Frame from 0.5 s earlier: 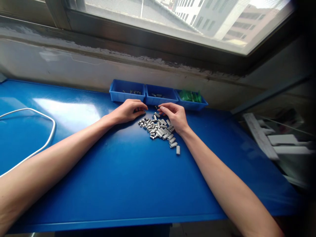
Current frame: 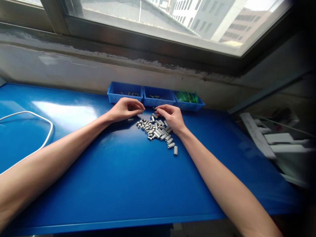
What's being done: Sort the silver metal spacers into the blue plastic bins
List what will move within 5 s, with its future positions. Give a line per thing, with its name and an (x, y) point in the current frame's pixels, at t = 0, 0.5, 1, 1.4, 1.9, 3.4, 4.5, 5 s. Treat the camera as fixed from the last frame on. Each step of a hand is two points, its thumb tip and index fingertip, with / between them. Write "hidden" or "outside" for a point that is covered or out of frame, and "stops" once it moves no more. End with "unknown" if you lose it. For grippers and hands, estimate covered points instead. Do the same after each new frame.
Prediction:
small silver spacer: (143, 109) (136, 86) hidden hidden hidden hidden hidden hidden
large silver spacer: hidden (153, 118) (153, 118) (152, 118) (156, 109) hidden hidden hidden
small silver spacer: hidden hidden hidden hidden hidden hidden (142, 106) (133, 90)
left hand: (146, 112)/(144, 110) (139, 98)/(137, 83) (140, 110)/(145, 109) (140, 111)/(145, 112) (141, 112)/(146, 112) (141, 113)/(146, 112) (144, 107)/(146, 105) (140, 95)/(135, 82)
right hand: (156, 108)/(155, 109) (153, 113)/(154, 110) (152, 114)/(153, 113) (152, 116)/(152, 112) (156, 108)/(158, 106) (154, 112)/(152, 108) (152, 116)/(150, 115) (151, 119)/(150, 115)

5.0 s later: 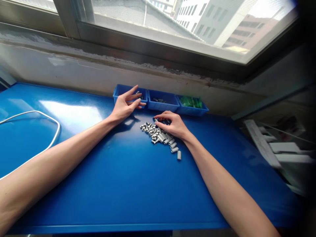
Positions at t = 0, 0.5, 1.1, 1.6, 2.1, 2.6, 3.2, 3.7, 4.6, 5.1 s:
large silver spacer: hidden hidden (162, 115) (163, 109) hidden hidden hidden hidden hidden hidden
small silver spacer: hidden hidden hidden hidden hidden hidden hidden (149, 118) (138, 95) hidden
left hand: (145, 99)/(140, 86) (146, 113)/(149, 113) (145, 115)/(149, 115) (147, 118)/(151, 117) (152, 121)/(153, 119) (151, 124)/(151, 124) (150, 122)/(149, 122) (149, 119)/(151, 114) (141, 97)/(138, 94) (150, 118)/(151, 116)
right hand: (155, 122)/(154, 119) (158, 116)/(156, 113) (161, 114)/(162, 111) (163, 110)/(166, 107) (167, 107)/(167, 104) (166, 108)/(165, 107) stops

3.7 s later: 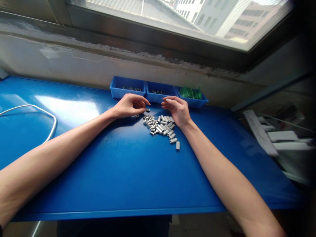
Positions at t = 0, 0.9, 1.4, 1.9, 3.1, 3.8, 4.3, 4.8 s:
small silver spacer: (148, 110) (136, 87) hidden hidden hidden hidden hidden hidden
left hand: (147, 111)/(150, 106) (138, 88)/(136, 85) (148, 110)/(150, 108) (144, 107)/(145, 107) (147, 108)/(147, 109) (153, 110)/(154, 103) (147, 106)/(151, 105) (151, 113)/(154, 108)
right hand: (166, 100)/(164, 99) (165, 99)/(164, 100) (164, 100)/(163, 100) (156, 108)/(156, 105) (153, 111)/(153, 110) (154, 105)/(154, 104) (158, 109)/(159, 109) (170, 119)/(168, 116)

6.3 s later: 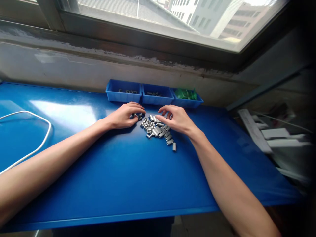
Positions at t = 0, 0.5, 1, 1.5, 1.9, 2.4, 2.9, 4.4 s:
large silver spacer: hidden (157, 117) (159, 117) (157, 108) (161, 87) hidden hidden hidden
left hand: (137, 117)/(147, 114) (138, 115)/(143, 108) (138, 115)/(143, 111) (138, 114)/(143, 110) (137, 114)/(140, 113) (144, 110)/(140, 110) (142, 109)/(141, 106) (138, 111)/(143, 108)
right hand: (156, 117)/(158, 114) (157, 115)/(156, 113) (159, 117)/(155, 113) (156, 107)/(159, 106) (159, 89)/(163, 87) (159, 101)/(159, 99) (156, 105)/(155, 104) (158, 117)/(155, 113)

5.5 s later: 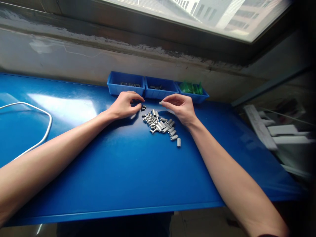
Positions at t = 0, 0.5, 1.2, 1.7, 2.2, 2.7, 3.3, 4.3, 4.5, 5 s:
large silver spacer: (161, 103) (168, 83) hidden hidden hidden hidden hidden hidden hidden hidden
small silver spacer: hidden hidden hidden hidden hidden (150, 111) (145, 102) hidden hidden hidden
left hand: (140, 105)/(145, 103) (140, 106)/(145, 103) (143, 103)/(143, 99) (140, 105)/(147, 101) (145, 109)/(149, 106) (148, 114)/(154, 109) (149, 103)/(145, 102) (146, 105)/(150, 103) (145, 111)/(151, 109) (145, 109)/(148, 108)
right hand: (160, 103)/(162, 100) (165, 89)/(167, 80) (159, 101)/(158, 99) (159, 101)/(158, 99) (160, 102)/(158, 99) (159, 103)/(157, 100) (159, 103)/(157, 100) (159, 103)/(157, 100) (159, 103)/(157, 101) (153, 111)/(152, 107)

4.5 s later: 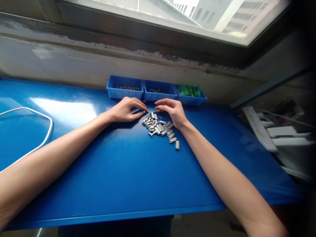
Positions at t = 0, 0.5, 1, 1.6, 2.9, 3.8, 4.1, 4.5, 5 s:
small silver spacer: hidden hidden hidden hidden hidden (145, 108) (143, 95) (138, 88) hidden
left hand: (144, 114)/(150, 112) (144, 112)/(147, 111) (143, 111)/(146, 111) (144, 111)/(148, 108) (138, 107)/(142, 104) (144, 108)/(147, 108) (142, 99)/(144, 96) (137, 95)/(142, 85) (145, 112)/(150, 112)
right hand: (158, 106)/(156, 104) (152, 114)/(152, 110) (152, 115)/(151, 110) (152, 111)/(152, 104) (158, 101)/(157, 100) (156, 103)/(155, 103) stops

